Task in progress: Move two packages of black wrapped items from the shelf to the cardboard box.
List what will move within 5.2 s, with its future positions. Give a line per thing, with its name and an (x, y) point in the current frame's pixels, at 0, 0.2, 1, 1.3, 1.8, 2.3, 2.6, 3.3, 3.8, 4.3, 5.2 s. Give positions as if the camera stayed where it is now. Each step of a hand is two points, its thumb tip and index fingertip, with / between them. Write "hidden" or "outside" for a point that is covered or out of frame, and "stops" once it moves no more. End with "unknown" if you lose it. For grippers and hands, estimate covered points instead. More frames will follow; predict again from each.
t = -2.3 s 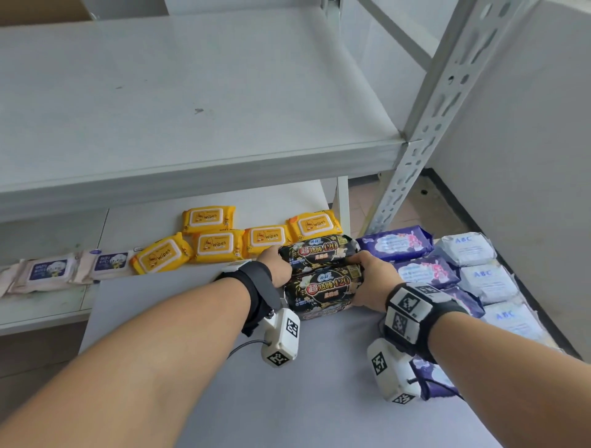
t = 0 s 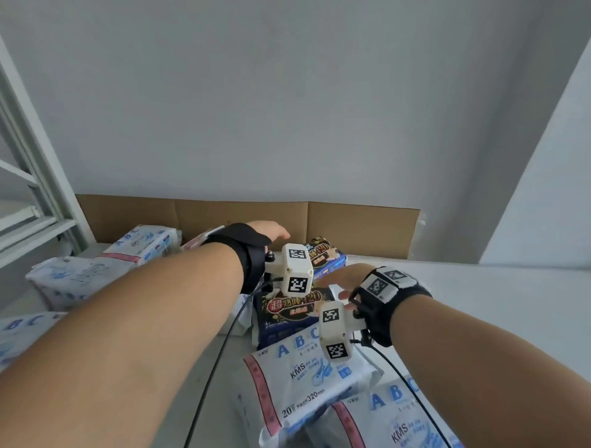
black wrapped pack: (322, 256) (322, 256) (328, 256) (330, 256) (309, 209) (278, 194) (271, 250) outside hidden hidden outside
black wrapped pack: (288, 314) (288, 314) (285, 317) (284, 313) (304, 287) (341, 271) (406, 384) hidden hidden hidden hidden
left hand: (288, 238)/(277, 239) (293, 240)/(287, 243) (323, 263)/(304, 264) (324, 261)/(312, 266) (314, 218)/(308, 225) (283, 200)/(284, 204) (265, 241)/(266, 250) outside unknown
right hand: (313, 286)/(325, 289) (303, 296)/(326, 300) (311, 306)/(316, 305) (309, 308)/(312, 305) (310, 288)/(328, 296) (359, 276)/(366, 270) (432, 366)/(414, 340) unknown

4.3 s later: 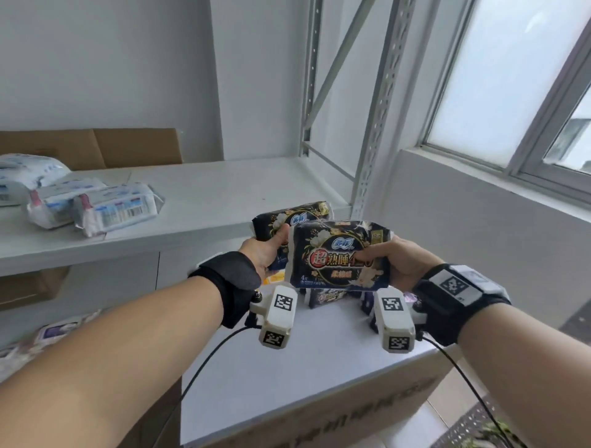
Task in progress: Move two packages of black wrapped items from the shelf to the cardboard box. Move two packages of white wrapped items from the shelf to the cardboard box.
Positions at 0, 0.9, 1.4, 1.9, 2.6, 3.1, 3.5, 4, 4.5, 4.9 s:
black wrapped pack: (288, 224) (328, 277) (329, 299) (332, 301) (332, 313) stops
black wrapped pack: (338, 255) (357, 292) (345, 317) (345, 324) stops
white ABC pack: (57, 201) (57, 201) (57, 201) (57, 201) (57, 201) (57, 201) (57, 201) (57, 201) (57, 201) (72, 187)
left hand: (288, 224)/(284, 240) (333, 274)/(318, 276) (333, 309)/(319, 303) (328, 313)/(326, 305) (305, 266)/(296, 262) (177, 214)/(168, 211) (35, 215)/(27, 221) (12, 195)/(2, 218) (36, 184)/(31, 191) (59, 188)/(55, 191)
right hand: (355, 262)/(348, 248) (375, 288)/(370, 280) (365, 312)/(354, 297) (361, 315)/(353, 302) (339, 264)/(334, 258) (235, 211)/(234, 204) (127, 204)/(136, 200) (126, 192)/(137, 202) (120, 192)/(146, 197) (107, 195)/(133, 208)

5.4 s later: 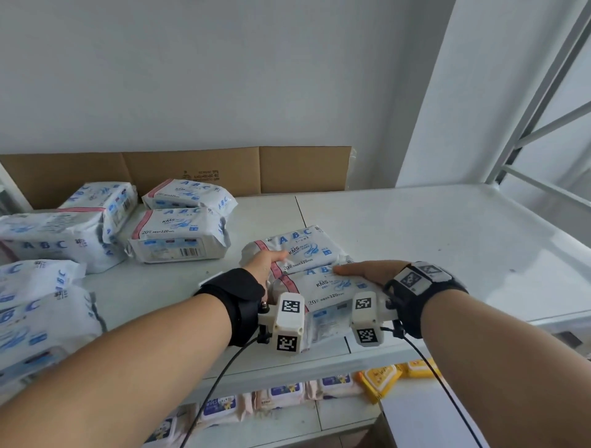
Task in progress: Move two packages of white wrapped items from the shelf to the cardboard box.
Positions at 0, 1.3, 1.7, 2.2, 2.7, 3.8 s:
white ABC pack: (297, 251) (344, 224) (522, 312) outside (486, 404) (425, 412)
white ABC pack: (325, 297) (477, 244) outside outside outside (505, 397)
left hand: (290, 257)/(286, 263) (346, 234)/(345, 232) (542, 329)/(512, 305) outside/(573, 395) (488, 434)/(462, 407) (415, 445)/(389, 417)
right hand: (330, 277)/(336, 288) (512, 258)/(492, 245) outside outside outside (554, 409)/(529, 370)

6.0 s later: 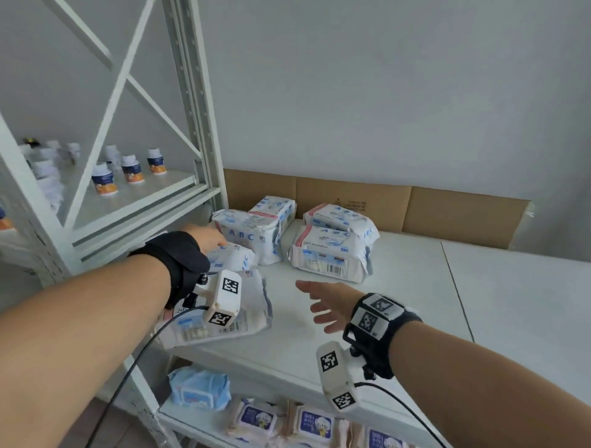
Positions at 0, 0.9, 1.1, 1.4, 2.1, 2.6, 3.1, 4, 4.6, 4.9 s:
white ABC pack: (233, 259) (233, 259) (233, 259) (246, 261) (251, 265) (259, 210) (374, 236) outside outside outside
white ABC pack: (226, 312) (226, 312) (226, 312) (233, 323) (303, 312) (350, 224) (471, 298) hidden hidden outside
left hand: (229, 243)/(218, 241) (225, 262)/(207, 258) (224, 262)/(212, 262) (238, 260)/(232, 263) (234, 271)/(235, 271) (259, 213)/(260, 210) (366, 233)/(367, 236) outside outside outside
right hand: (293, 285)/(307, 299) (232, 292)/(243, 292) (232, 295)/(240, 294) (246, 301)/(255, 302) (323, 304)/(320, 291) (378, 222)/(367, 217) (522, 323)/(503, 290) unknown

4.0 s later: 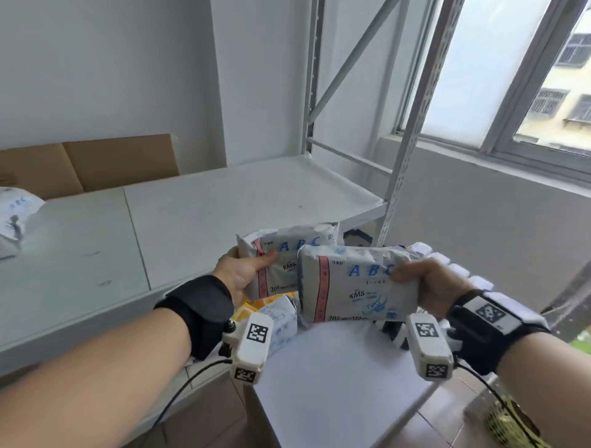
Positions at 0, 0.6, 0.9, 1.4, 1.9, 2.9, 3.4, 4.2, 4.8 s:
white ABC pack: (284, 254) (297, 284) (296, 325) (289, 366) (287, 350) (282, 353) stops
white ABC pack: (358, 284) (376, 275) (361, 293) (346, 318) (344, 315) stops
left hand: (278, 253)/(266, 250) (289, 283)/(267, 282) (286, 337)/(262, 331) (276, 394)/(255, 380) (270, 374)/(251, 365) (105, 280)/(91, 264) outside outside outside
right hand: (394, 281)/(373, 261) (409, 270)/(389, 256) (387, 289)/(371, 273) (368, 316)/(354, 293) (368, 306)/(354, 287) (208, 242)/(206, 228) (33, 259)/(57, 261) outside/(18, 218) outside

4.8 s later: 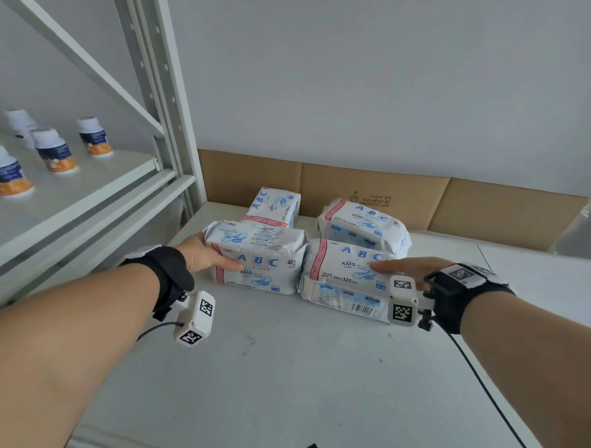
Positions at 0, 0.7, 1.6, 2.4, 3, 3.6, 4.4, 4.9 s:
white ABC pack: (256, 256) (277, 250) outside outside outside outside outside outside
white ABC pack: (349, 278) (365, 294) hidden hidden hidden hidden outside outside
left hand: (241, 275)/(237, 247) (272, 243)/(265, 229) outside outside outside unknown
right hand: (370, 274)/(379, 276) (386, 299)/(393, 298) unknown

